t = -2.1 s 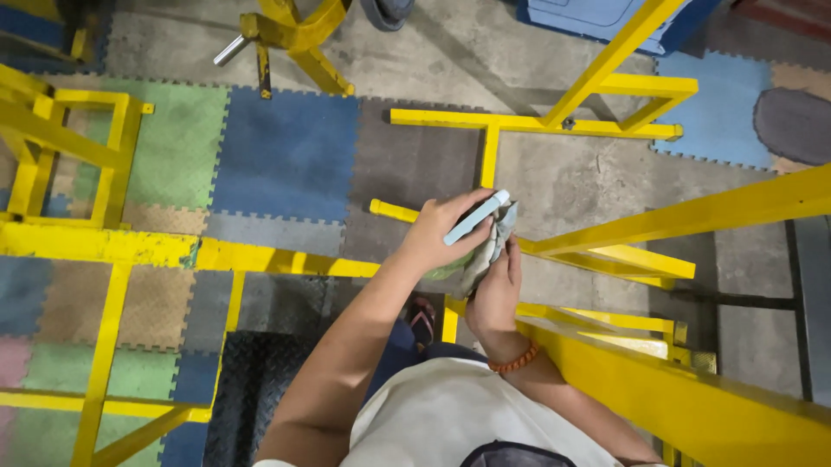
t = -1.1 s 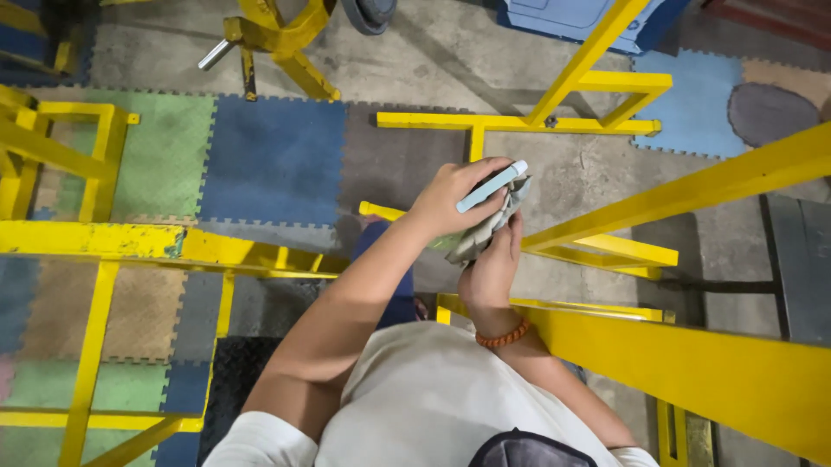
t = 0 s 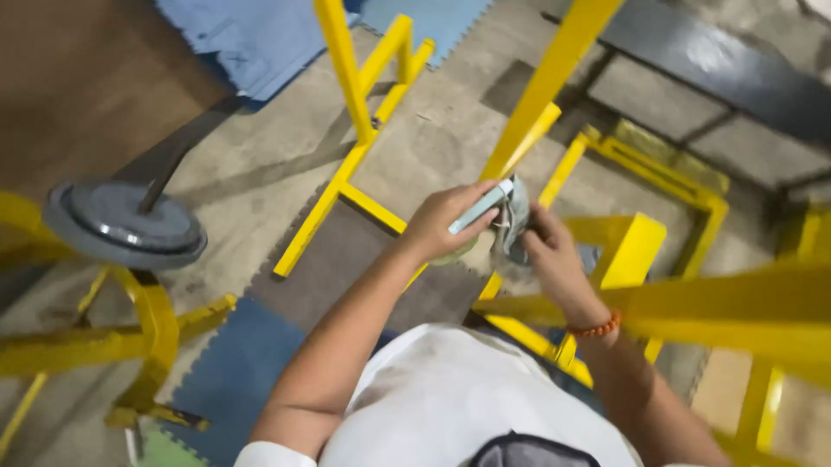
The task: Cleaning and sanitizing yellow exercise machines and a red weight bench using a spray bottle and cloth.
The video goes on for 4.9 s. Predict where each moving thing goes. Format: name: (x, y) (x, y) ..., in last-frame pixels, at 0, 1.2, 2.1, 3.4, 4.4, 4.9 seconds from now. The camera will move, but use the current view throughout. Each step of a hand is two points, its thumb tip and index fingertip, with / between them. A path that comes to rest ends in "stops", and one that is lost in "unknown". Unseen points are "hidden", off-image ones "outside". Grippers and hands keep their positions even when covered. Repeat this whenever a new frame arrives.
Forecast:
green spray bottle with light blue trigger: (470, 221) (560, 224) (589, 228) (480, 258) (532, 292) (541, 298)
gray cleaning cloth: (514, 223) (660, 248) (667, 254) (630, 351) (598, 320) (694, 322)
left hand: (493, 218)/(497, 184) (579, 242)/(619, 207) (589, 243)/(644, 224) (492, 273)/(531, 262) (542, 308)/(589, 291) (557, 303)/(587, 297)
right hand: (522, 241)/(519, 203) (622, 247)/(635, 252) (621, 253)/(628, 252) (642, 355)/(639, 375) (560, 288)/(624, 325) (742, 360)/(730, 300)

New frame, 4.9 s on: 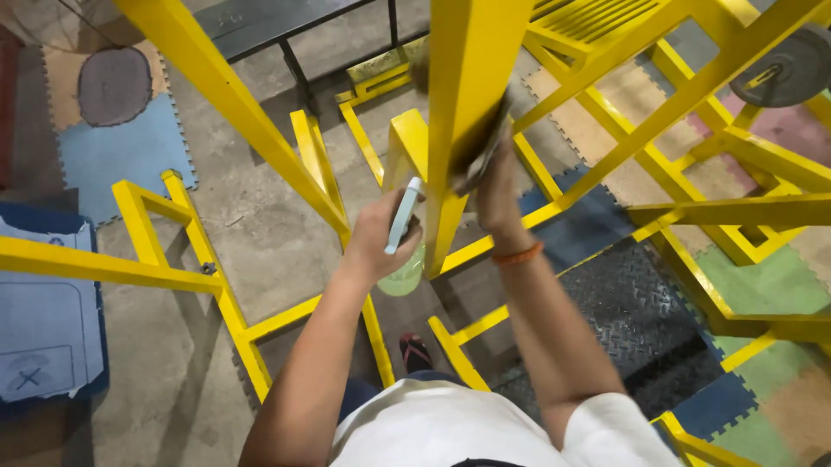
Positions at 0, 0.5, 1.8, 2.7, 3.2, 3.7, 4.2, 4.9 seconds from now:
green spray bottle with light blue trigger: (403, 239) (416, 250) (320, 277) (351, 276) (358, 236) (361, 247) (329, 222) (320, 213)
gray cleaning cloth: (478, 140) (459, 217) (341, 297) (449, 284) (423, 172) (411, 140) (377, 151) (429, 123)
left hand: (415, 228)/(421, 203) (434, 244)/(428, 210) (337, 304)/(331, 249) (363, 293)/(379, 244) (368, 255)/(371, 209) (374, 264)/(378, 218) (340, 238)/(346, 188) (329, 229)/(336, 182)
right hand: (513, 129)/(478, 104) (476, 201)/(459, 202) (282, 329)/(330, 266) (454, 273)/(471, 292) (424, 191)/(425, 177) (401, 192)/(392, 170) (375, 156)/(366, 139) (395, 131)/(395, 122)

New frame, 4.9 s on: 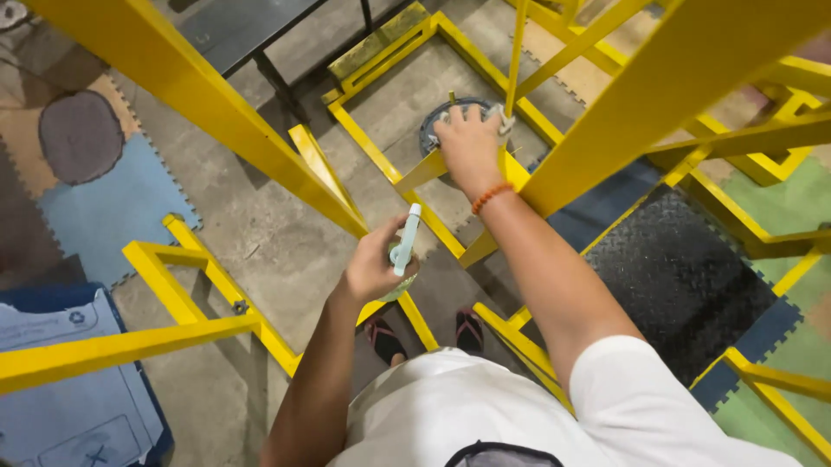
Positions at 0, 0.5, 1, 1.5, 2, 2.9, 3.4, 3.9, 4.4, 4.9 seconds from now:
green spray bottle with light blue trigger: (403, 253) (372, 274) (400, 265) (443, 268) (480, 272) (502, 224) (500, 226) (495, 234) stops
gray cleaning cloth: (483, 125) (446, 132) (458, 112) (498, 147) (517, 238) (576, 191) (614, 193) (530, 236) (504, 239) (600, 209)
left hand: (417, 268)/(412, 216) (386, 285)/(377, 237) (414, 279)/(407, 226) (457, 276)/(453, 223) (497, 279)/(498, 231) (519, 233)/(534, 177) (517, 238)/(533, 182) (510, 241)/(522, 191) (508, 242)/(520, 192) (501, 245)/(515, 199)
right hand: (446, 141)/(445, 132) (422, 158)/(430, 151) (436, 148)/(435, 132) (488, 186)/(483, 160) (544, 270)/(536, 262) (573, 208)/(585, 180) (674, 166)/(634, 139) (568, 206)/(555, 189) (514, 221)/(510, 228) (647, 186)/(609, 172)

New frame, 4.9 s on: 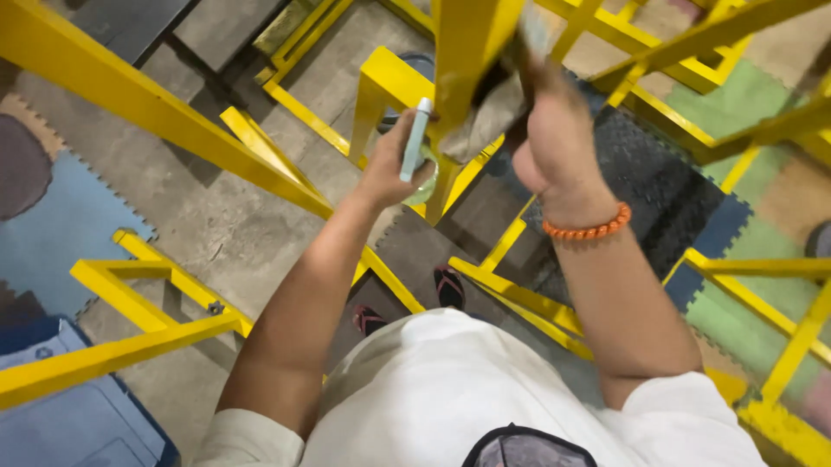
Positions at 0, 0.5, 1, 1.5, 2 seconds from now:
gray cleaning cloth: (497, 93) (464, 144) (519, 10) outside outside
right hand: (532, 54)/(500, 54) (473, 132)/(473, 127) (556, 10)/(507, 20) outside (442, 20)/outside

